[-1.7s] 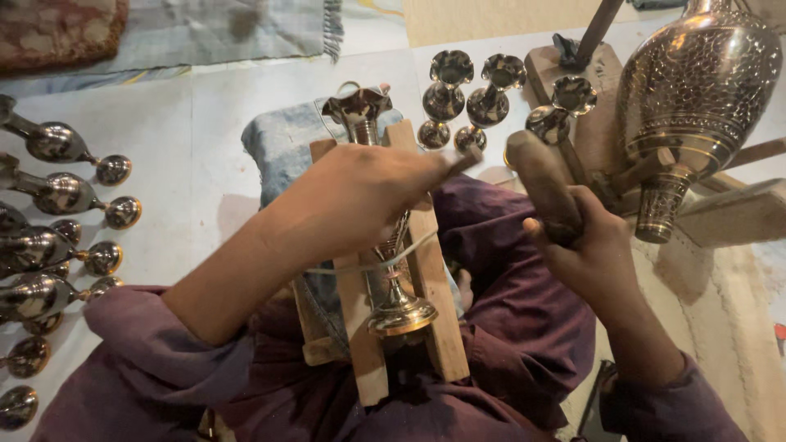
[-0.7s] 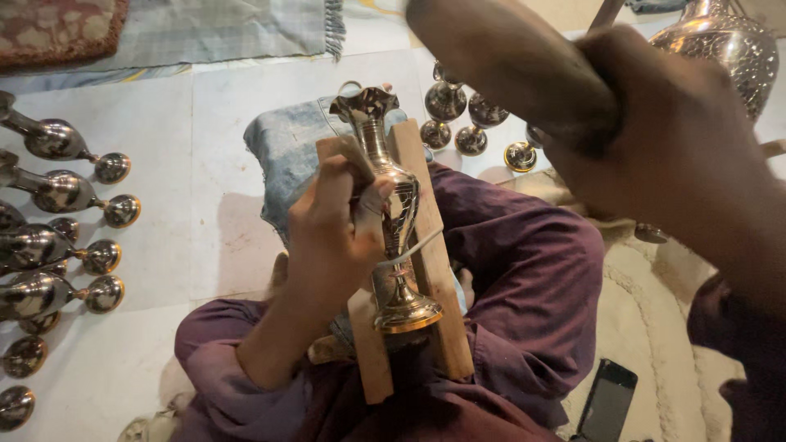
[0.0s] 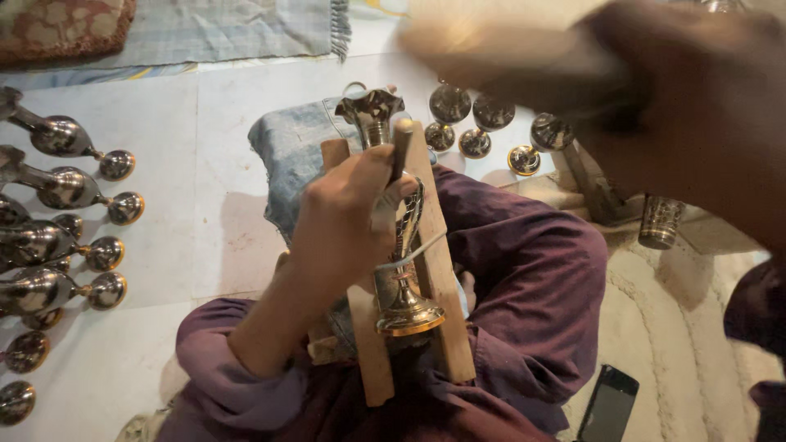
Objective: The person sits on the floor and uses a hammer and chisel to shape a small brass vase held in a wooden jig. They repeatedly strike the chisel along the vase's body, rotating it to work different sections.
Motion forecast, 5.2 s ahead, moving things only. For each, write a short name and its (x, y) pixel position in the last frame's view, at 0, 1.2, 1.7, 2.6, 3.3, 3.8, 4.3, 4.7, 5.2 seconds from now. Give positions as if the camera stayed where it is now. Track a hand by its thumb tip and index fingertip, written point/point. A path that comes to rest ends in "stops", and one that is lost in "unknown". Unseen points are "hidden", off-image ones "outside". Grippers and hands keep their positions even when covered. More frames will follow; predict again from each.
wooden mallet stick: (547, 71) (604, 179) (564, 136) (474, 76) (581, 98) (579, 135) (638, 91) (565, 25) (448, 64)
metal chisel: (400, 153) (486, 185) (438, 170) (378, 163) (436, 155) (448, 156) (460, 149) (415, 146) (368, 161)
left hand: (409, 188)/(397, 159) (436, 209)/(454, 189) (432, 200)/(434, 168) (410, 188)/(387, 182) (441, 184)/(436, 144) (441, 181)/(448, 142) (449, 184)/(453, 151) (433, 177)/(415, 148) (407, 172)/(381, 172)
right hand: (587, 115)/(593, 68) (564, 207)/(594, 192) (578, 167)/(606, 106) (540, 83)/(537, 43) (607, 140)/(625, 77) (588, 169)/(620, 111) (603, 151)/(625, 91) (582, 89)/(595, 29) (528, 68)/(509, 31)

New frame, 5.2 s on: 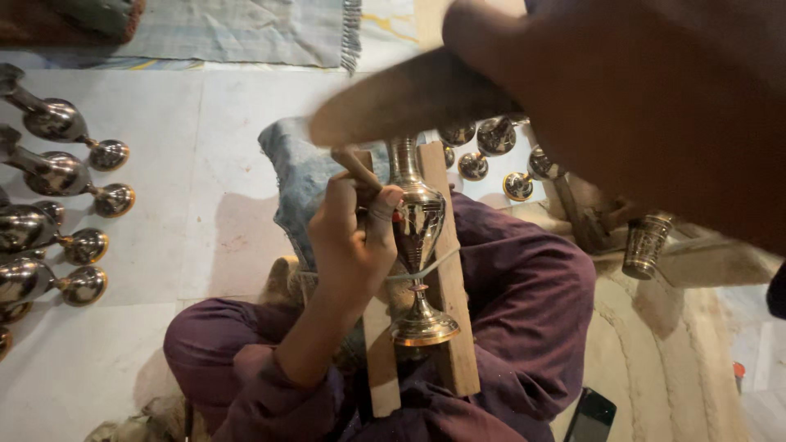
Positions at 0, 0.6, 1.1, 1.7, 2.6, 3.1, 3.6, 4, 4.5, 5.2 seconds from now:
wooden mallet stick: (448, 88) (526, 87) (459, 67) (512, 327) (523, 297) (522, 196) (517, 132) (601, 208) (620, 208) (416, 165)
metal chisel: (361, 173) (406, 154) (370, 165) (379, 322) (345, 232) (358, 196) (389, 183) (474, 192) (479, 201) (412, 203)
left hand: (398, 187)/(372, 185) (419, 182)/(400, 168) (394, 182)/(382, 181) (385, 333)/(379, 316) (380, 243)/(362, 228) (391, 203)/(368, 204) (407, 204)/(391, 186) (422, 197)/(446, 195) (412, 199)/(450, 197) (389, 209)/(375, 195)
right hand: (522, 100)/(507, 64) (581, 100)/(576, 51) (535, 98)/(533, 43) (480, 374)/(469, 311) (489, 323)/(503, 297) (555, 239)/(554, 175) (582, 172)/(547, 75) (592, 246)/(629, 184) (573, 255)/(629, 203) (516, 190)/(455, 105)

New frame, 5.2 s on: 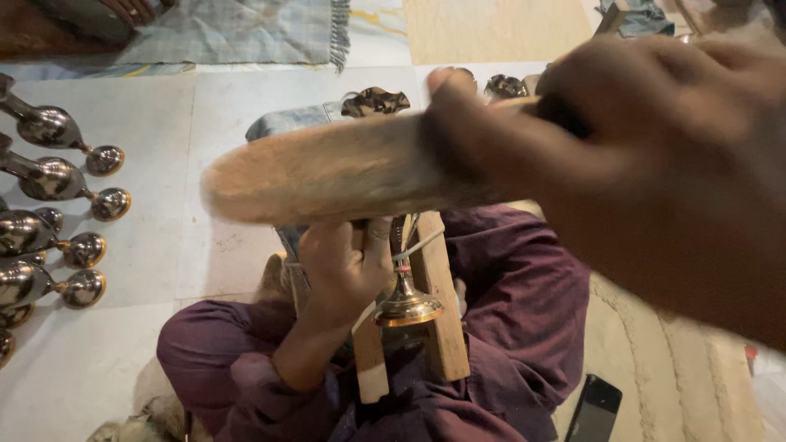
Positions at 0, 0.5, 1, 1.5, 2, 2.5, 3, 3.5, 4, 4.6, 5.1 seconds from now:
wooden mallet stick: (411, 160) (429, 129) (547, 126) (584, 208) (579, 203) (617, 179) (521, 150) (365, 201) (413, 131) (452, 102) (564, 123)
metal chisel: (412, 200) (361, 204) (396, 185) (473, 200) (440, 173) (448, 187) (379, 201) (359, 201) (342, 201) (363, 175) (428, 153)
left hand: (389, 207)/(375, 194) (387, 211)/(373, 208) (410, 205)/(399, 187) (418, 201)/(448, 196) (416, 203)/(423, 182) (417, 214)/(428, 192) (399, 203)/(385, 187) (384, 227)/(368, 215) (374, 201)/(355, 201) (392, 185)/(374, 182) (430, 171)/(425, 157)
right hand: (513, 180)/(447, 96) (540, 177)/(497, 95) (597, 168)/(579, 87) (556, 246)/(587, 208) (559, 245)/(592, 204) (579, 201)/(628, 151) (562, 183)/(535, 102) (444, 222)/(359, 153) (478, 134)/(450, 55) (515, 112)/(503, 61) (584, 155)/(601, 103)

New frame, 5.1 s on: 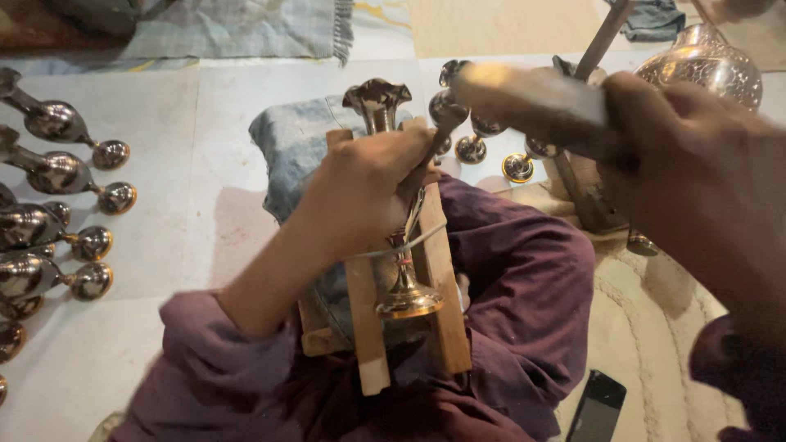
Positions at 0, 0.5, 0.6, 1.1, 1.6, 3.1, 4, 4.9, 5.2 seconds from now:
wooden mallet stick: (571, 117) (574, 164) (615, 147) (634, 158) (585, 128) (644, 128) (619, 64) (474, 78) (353, 135)
metal chisel: (432, 147) (466, 158) (437, 135) (482, 163) (451, 144) (483, 186) (440, 156) (384, 159) (363, 188)
left hand: (434, 165)/(430, 151) (433, 178)/(442, 160) (433, 168)/(435, 146) (447, 188)/(453, 168) (428, 176)/(438, 149) (440, 189)/(466, 180) (432, 174)/(440, 151) (401, 177)/(389, 170) (389, 192)/(379, 192)
right hand: (592, 149)/(610, 96) (571, 187)/(612, 149) (575, 192)/(619, 161) (567, 203)/(606, 181) (586, 161)/(631, 112) (610, 172)/(669, 121) (613, 116)/(648, 73) (532, 75)/(526, 36) (452, 87)/(472, 56)

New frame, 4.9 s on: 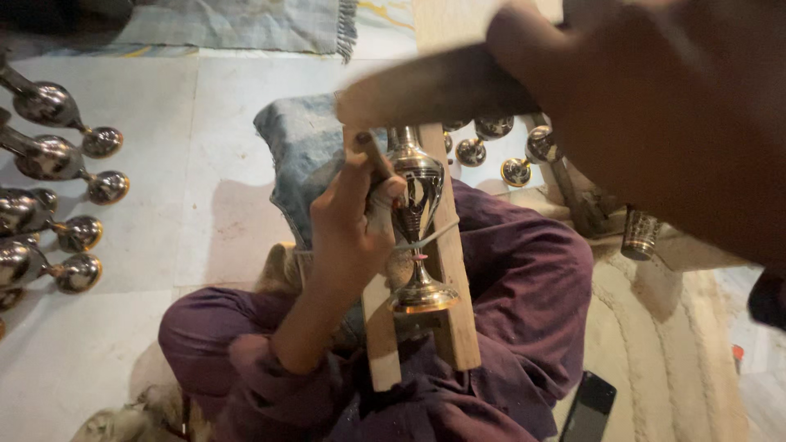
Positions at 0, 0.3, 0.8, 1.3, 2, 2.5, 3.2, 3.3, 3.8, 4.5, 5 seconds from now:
wooden mallet stick: (473, 83) (351, 134) (257, 200) (494, 86) (439, 98) (566, 86) (572, 196) (555, 198) (513, 132) (466, 196) (404, 309)
metal chisel: (378, 160) (357, 188) (362, 187) (367, 186) (368, 169) (425, 141) (465, 183) (470, 177) (349, 176) (321, 209) (323, 216)
left hand: (395, 178)/(384, 171) (382, 193)/(373, 193) (364, 216)/(342, 202) (400, 186)/(382, 187) (395, 181)/(379, 182) (419, 172)/(406, 156) (424, 193)/(437, 182) (433, 182)/(442, 168) (377, 183)/(364, 185) (360, 203)/(347, 194) (349, 214)/(339, 215)
right hand: (529, 83)/(525, 45) (453, 91)/(472, 61) (408, 149)/(387, 113) (556, 84)/(562, 54) (521, 102)/(549, 72) (573, 144)/(592, 112) (514, 226)/(542, 208) (515, 224)/(540, 213) (539, 132)/(554, 107) (471, 210)/(489, 179) (414, 297)/(418, 270)

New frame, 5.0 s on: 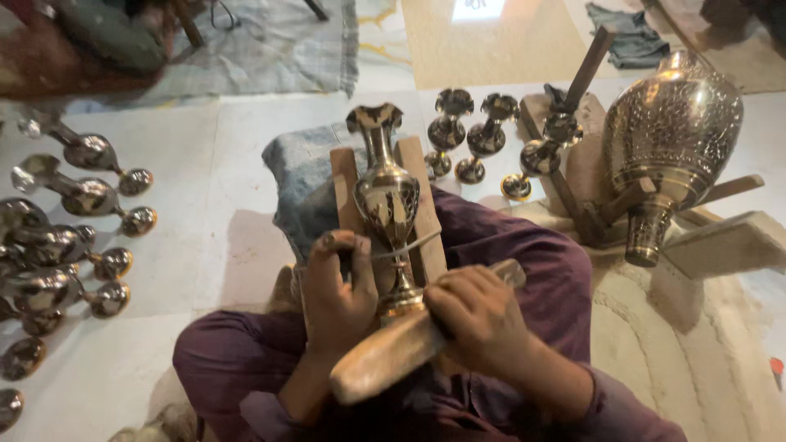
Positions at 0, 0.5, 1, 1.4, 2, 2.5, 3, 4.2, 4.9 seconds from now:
wooden mallet stick: (424, 334) (539, 291) (600, 203) (556, 153) (573, 225) (428, 157) (477, 145) (571, 208) (644, 156)
metal chisel: (340, 243) (432, 182) (468, 202) (418, 191) (427, 209) (356, 223) (379, 201) (442, 173) (438, 181)
left hand: (364, 241)/(355, 242) (429, 213)/(432, 177) (431, 222)/(451, 200) (421, 213)/(419, 178) (415, 211)/(420, 197) (383, 213)/(362, 216) (402, 207)/(382, 207) (429, 198)/(434, 177) (427, 207)/(427, 185)
right hand: (434, 322)/(436, 293) (512, 324)/(525, 307) (584, 242)/(628, 184) (587, 213)/(602, 132) (576, 230)/(604, 178) (490, 141)/(486, 103) (546, 147)/(544, 108) (554, 242)/(583, 214) (564, 190)/(603, 151)

